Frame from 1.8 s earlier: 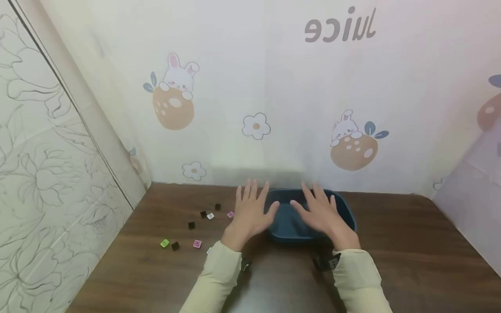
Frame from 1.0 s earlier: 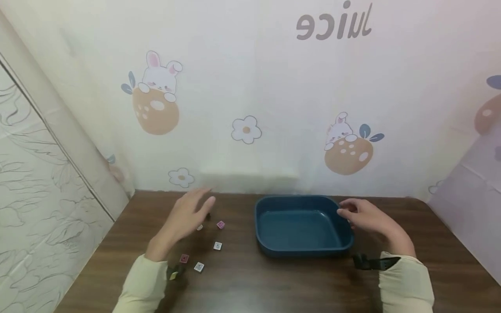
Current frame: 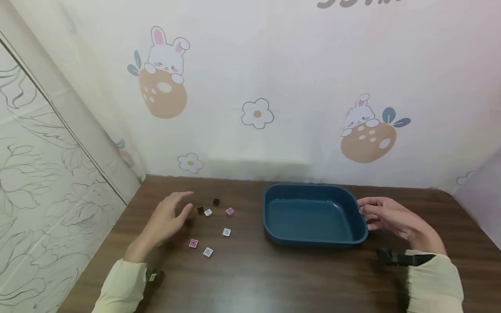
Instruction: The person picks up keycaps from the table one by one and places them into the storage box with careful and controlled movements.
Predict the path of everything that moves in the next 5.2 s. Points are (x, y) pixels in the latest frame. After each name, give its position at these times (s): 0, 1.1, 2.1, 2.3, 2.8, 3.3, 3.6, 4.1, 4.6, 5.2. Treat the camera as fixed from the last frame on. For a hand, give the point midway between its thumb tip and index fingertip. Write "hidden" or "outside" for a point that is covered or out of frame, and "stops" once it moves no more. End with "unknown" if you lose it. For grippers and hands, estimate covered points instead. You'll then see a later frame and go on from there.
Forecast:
black keycap: hidden (188, 222) (188, 219) (189, 219) (188, 219) (195, 214) (202, 209) (222, 202) (236, 200) (248, 198)
left hand: (196, 200) (194, 225) (193, 224) (193, 223) (193, 222) (201, 218) (207, 213) (228, 206) (242, 205) (255, 202)

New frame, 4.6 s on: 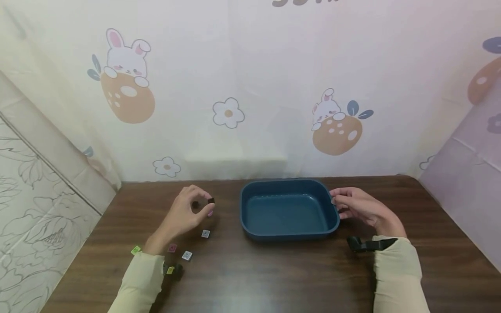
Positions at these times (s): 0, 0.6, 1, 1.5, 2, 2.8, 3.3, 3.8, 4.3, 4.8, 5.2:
black keycap: (211, 201) (222, 198) (232, 199) (240, 195) (246, 195) (258, 196) (264, 197) (270, 201) (268, 206) (267, 211) (267, 211)
left hand: (219, 205) (231, 201) (240, 203) (249, 199) (255, 199) (266, 199) (272, 201) (277, 204) (277, 203) (275, 203) (271, 200)

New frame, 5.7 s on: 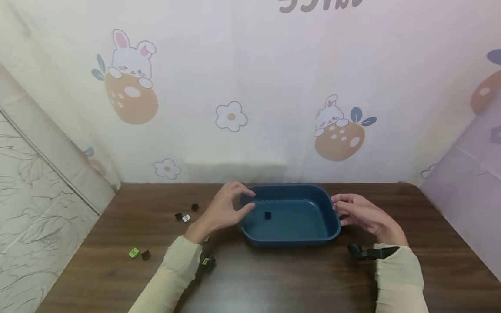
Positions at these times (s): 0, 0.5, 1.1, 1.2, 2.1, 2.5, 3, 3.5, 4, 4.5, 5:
left hand: (261, 203) (251, 202) (227, 205) (224, 205) (196, 212) (176, 218) (148, 231) (143, 248) (141, 255) stops

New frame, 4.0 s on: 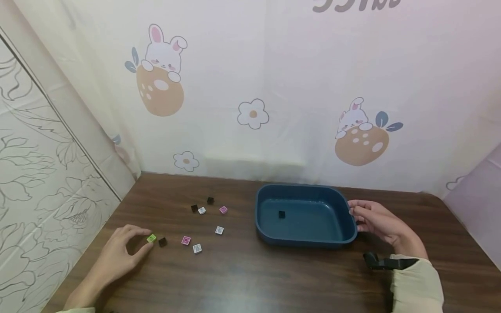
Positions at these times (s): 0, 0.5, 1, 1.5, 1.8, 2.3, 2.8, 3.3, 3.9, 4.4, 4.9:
lime green keycap: (151, 238) (152, 238) (152, 238) (152, 233) (160, 228) (180, 215) (197, 209) (205, 205) (224, 202) (246, 202) (260, 203)
left hand: (159, 241) (160, 242) (159, 244) (160, 238) (167, 232) (188, 220) (205, 214) (212, 209) (233, 207) (254, 206) (268, 207)

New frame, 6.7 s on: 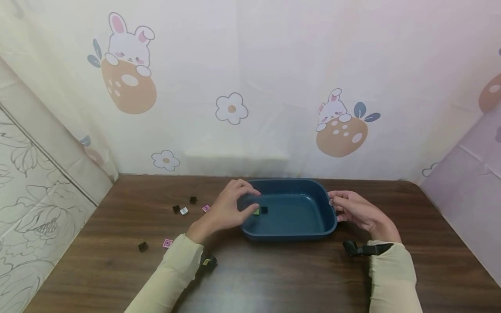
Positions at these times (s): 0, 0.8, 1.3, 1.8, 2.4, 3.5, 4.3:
left hand: (266, 203) (226, 188) (194, 191) (181, 201) (181, 210) stops

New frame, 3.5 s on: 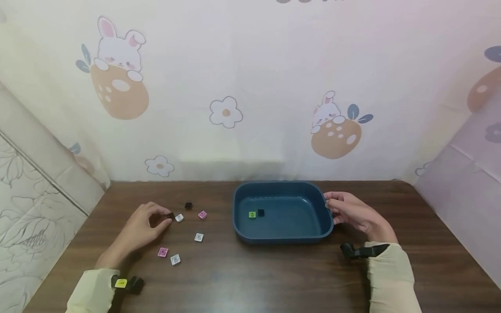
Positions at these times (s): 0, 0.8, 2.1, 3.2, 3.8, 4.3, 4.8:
black keycap: (171, 216) (171, 216) (170, 212) (179, 206) (186, 206) (192, 205) (198, 203)
left hand: (175, 220) (176, 220) (176, 215) (186, 210) (193, 209) (199, 208) (205, 207)

